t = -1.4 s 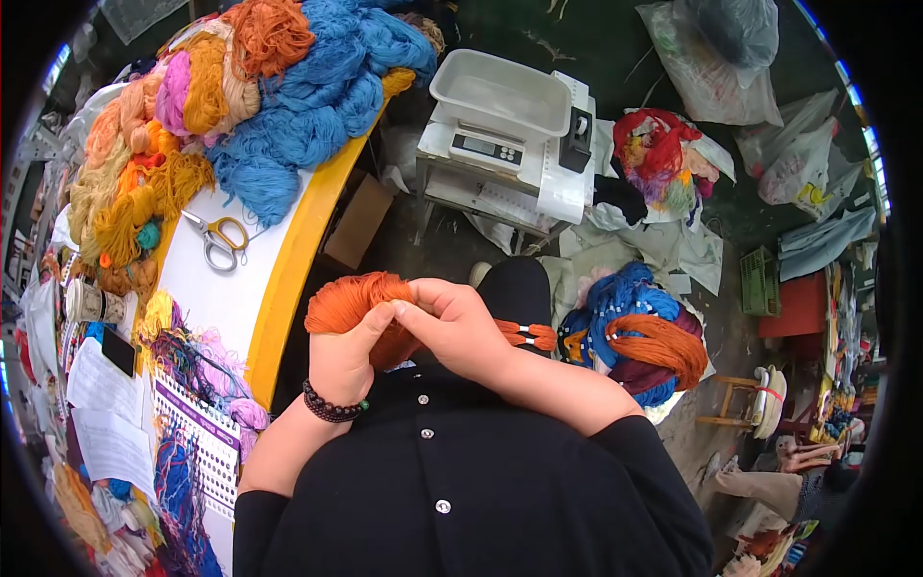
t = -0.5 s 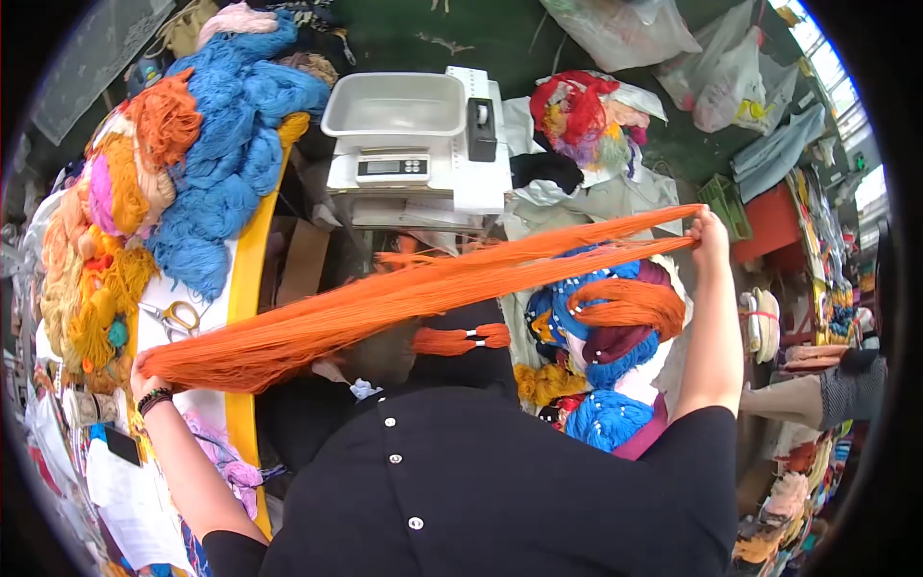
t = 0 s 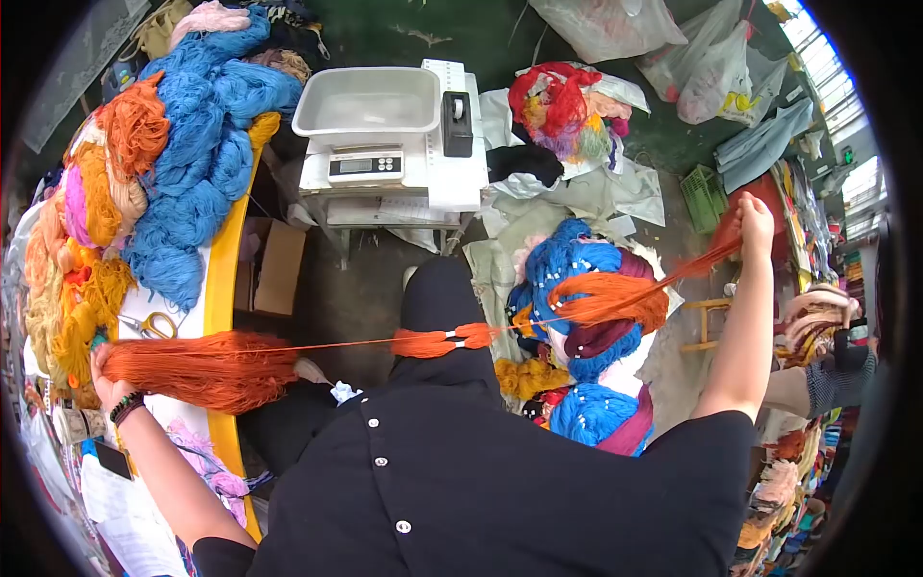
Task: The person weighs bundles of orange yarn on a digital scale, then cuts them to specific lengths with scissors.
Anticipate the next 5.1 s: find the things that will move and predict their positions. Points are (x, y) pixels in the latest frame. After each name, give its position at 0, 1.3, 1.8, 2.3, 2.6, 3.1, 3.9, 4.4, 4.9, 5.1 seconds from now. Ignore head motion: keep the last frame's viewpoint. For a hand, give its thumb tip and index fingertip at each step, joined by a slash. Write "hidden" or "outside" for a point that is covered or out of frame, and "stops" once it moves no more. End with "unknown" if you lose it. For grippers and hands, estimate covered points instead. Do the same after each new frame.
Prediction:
large orange yarn hank: (195, 369) hidden (281, 371) (175, 384) (164, 414) (250, 384) (283, 391) (216, 380) (211, 401) (221, 404)
small orange yarn bundle: (671, 280) hidden (362, 85) (367, 111) (367, 111) (367, 111) (355, 108) (256, 231) (282, 367) hidden

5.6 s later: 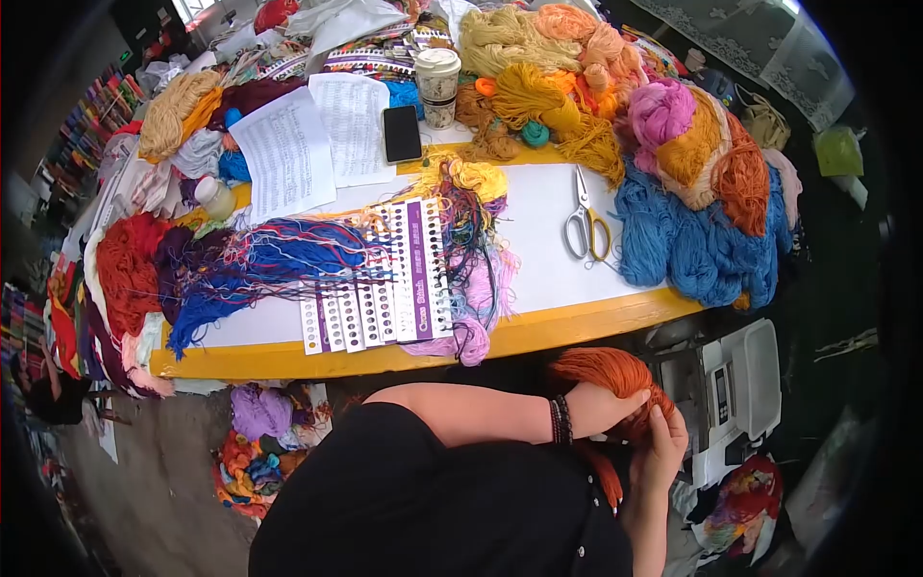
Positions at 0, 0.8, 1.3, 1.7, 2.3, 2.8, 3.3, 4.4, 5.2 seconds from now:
large orange yarn hank: (611, 372) (651, 405) (655, 412) (513, 288) (672, 376) (635, 422) hidden (668, 411) (661, 408)
small orange yarn bundle: hidden hidden (702, 453) (681, 525) outside (802, 470) hidden (750, 381) (750, 381)
left hand: (643, 401)/(635, 399) (660, 410)/(661, 410) (675, 338)/(658, 349) (504, 146)/(511, 141) (719, 255)/(720, 273) (647, 378)/(648, 389) unknown
right hand: (656, 408)/(652, 395) (670, 429)/(662, 419) (752, 494)/(744, 498) outside unknown

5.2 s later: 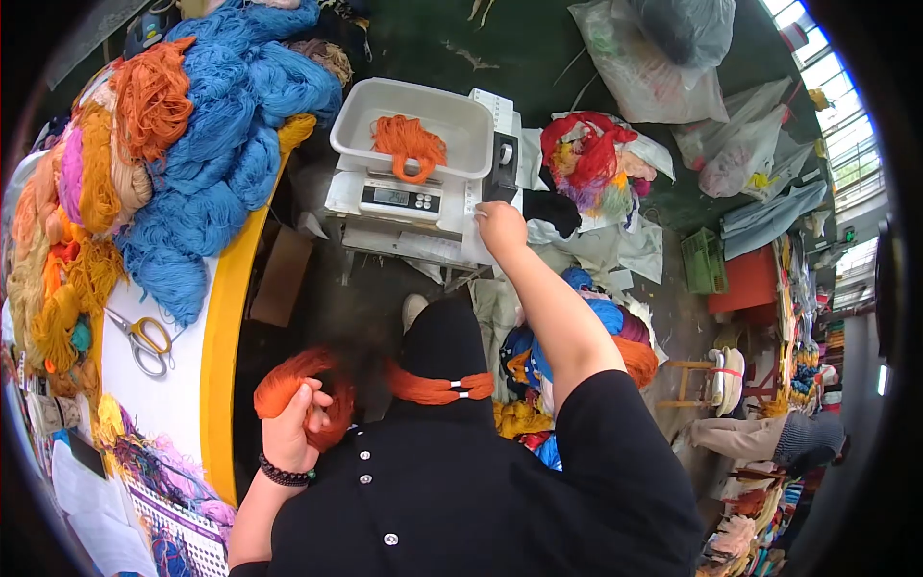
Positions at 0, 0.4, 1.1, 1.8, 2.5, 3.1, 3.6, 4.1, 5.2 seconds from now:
large orange yarn hank: (300, 389) (307, 381) (303, 377) (246, 404) (232, 465) (255, 467) (260, 462) (250, 473) (260, 458)
small orange yarn bundle: (408, 146) (408, 146) (408, 146) (361, 250) (316, 447) (346, 433) (325, 450) (314, 455) (317, 429)
small white label: hidden hidden hidden (256, 318) (233, 440) (311, 448) (309, 443) (321, 506) (317, 435)
left hand: (303, 388)/(313, 383) (304, 376)/(314, 373) (302, 374)/(311, 369) (260, 403)/(261, 379) (242, 474)/(263, 430) (305, 467)/(311, 454) (303, 461)/(305, 449) (291, 476)/(295, 470) (309, 447)/(306, 443)
right hand: (477, 217)/(478, 209) (478, 210)/(477, 210) (466, 196)/(467, 188) (294, 386)/(274, 315) (333, 497)/(243, 436) (335, 464)/(314, 442) (322, 464)/(307, 438) (338, 477)/(308, 475) (324, 446)/(316, 437)

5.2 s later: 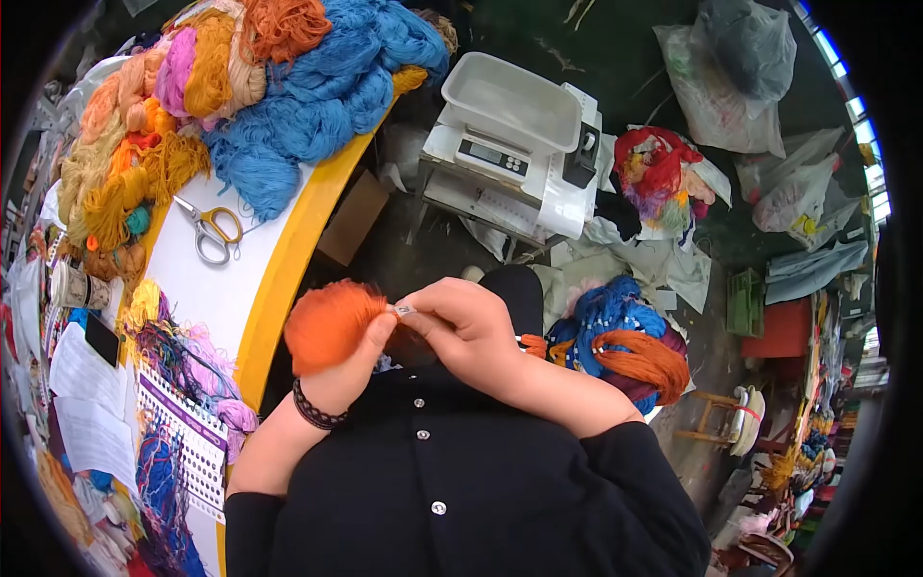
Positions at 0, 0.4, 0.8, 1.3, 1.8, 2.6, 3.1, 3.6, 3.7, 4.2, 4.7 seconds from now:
large orange yarn hank: (332, 325) (357, 318) (367, 328) (400, 314) (394, 321) (393, 315) (373, 338) (387, 307) (387, 310) (397, 306) (360, 328)
small orange yarn bundle: (397, 313) (421, 326) (444, 337) (467, 334) (475, 336) (485, 315) (491, 341) stops
small white label: (404, 309) (405, 314) (424, 307) (455, 315) (452, 320) (441, 317) (532, 347) hidden hidden hidden hidden
left hand: (391, 320)/(386, 318) (401, 318)/(397, 326) (417, 329)/(416, 311) (442, 325)/(442, 324) (443, 323)/(442, 324) (426, 325)/(428, 316) (358, 309)/(380, 301) (379, 286)/(417, 267) (387, 291)/(420, 272) (412, 302)/(429, 287) (246, 273)/(256, 296)
right hand: (409, 319)/(404, 309) (417, 317)/(413, 310) (430, 308)/(419, 308) (461, 316)/(460, 310) (458, 324)/(457, 315) (578, 285)/(572, 275) (623, 334)/(629, 330) (405, 324)/(398, 316) (406, 324)/(397, 317) (427, 314)/(428, 301) (596, 278)/(577, 286)

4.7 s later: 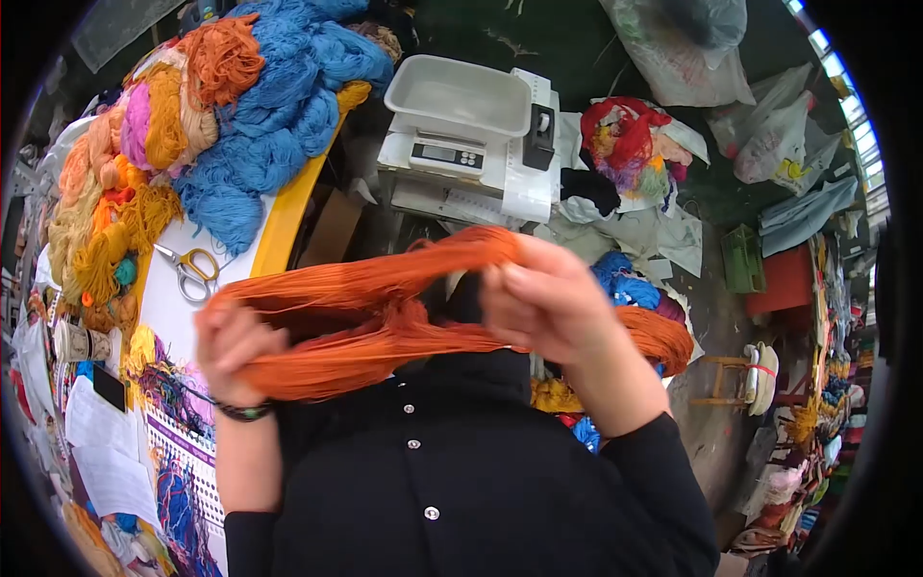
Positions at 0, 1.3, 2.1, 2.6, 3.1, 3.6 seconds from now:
large orange yarn hank: (310, 343) (296, 317) (317, 323) (319, 308) (325, 321) (293, 344)
small orange yarn bundle: (459, 260) (700, 181) (496, 18) (447, 98) (459, 107) (459, 107)
left hand: (204, 308)/(214, 326) (233, 296)/(240, 307) (285, 304)/(292, 308) (299, 303)/(307, 305) (306, 312)/(315, 314) (300, 326)/(306, 329)
right hand: (517, 260)/(500, 272) (816, 78)/(800, 86) unknown

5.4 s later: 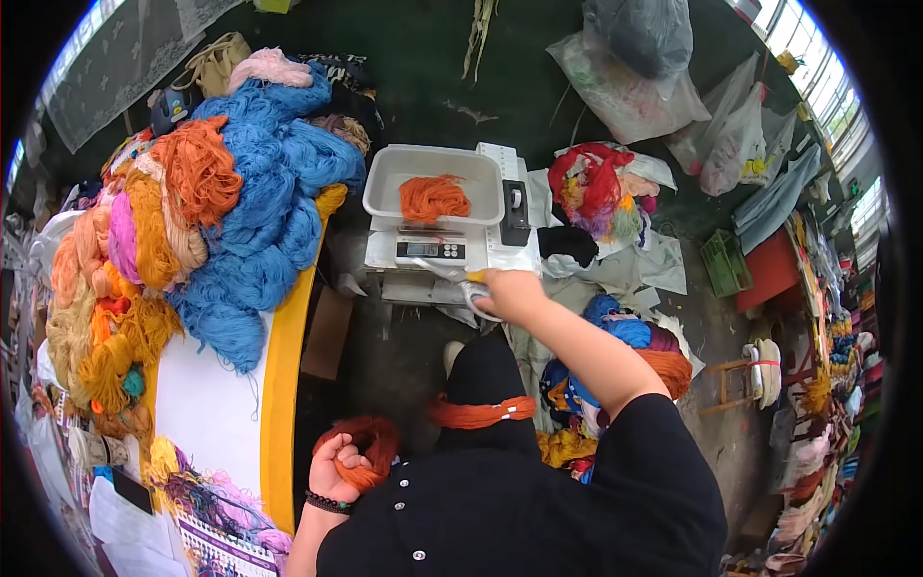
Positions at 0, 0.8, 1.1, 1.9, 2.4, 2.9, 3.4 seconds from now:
large orange yarn hank: hidden (347, 470) (344, 443) (331, 438) (330, 464) (334, 458) (346, 456)
small orange yarn bundle: (434, 198) (434, 198) (434, 198) (393, 312) (384, 418) (388, 407) (400, 405)
yellow and gray scissors: (464, 281) (229, 419) (238, 419) stops
right hand: (476, 304)/(488, 285) (255, 429)/(254, 413) (395, 252)/(399, 215) (375, 430)/(363, 433) (374, 453)/(372, 463) (384, 441)/(376, 446) (397, 433)/(384, 437)

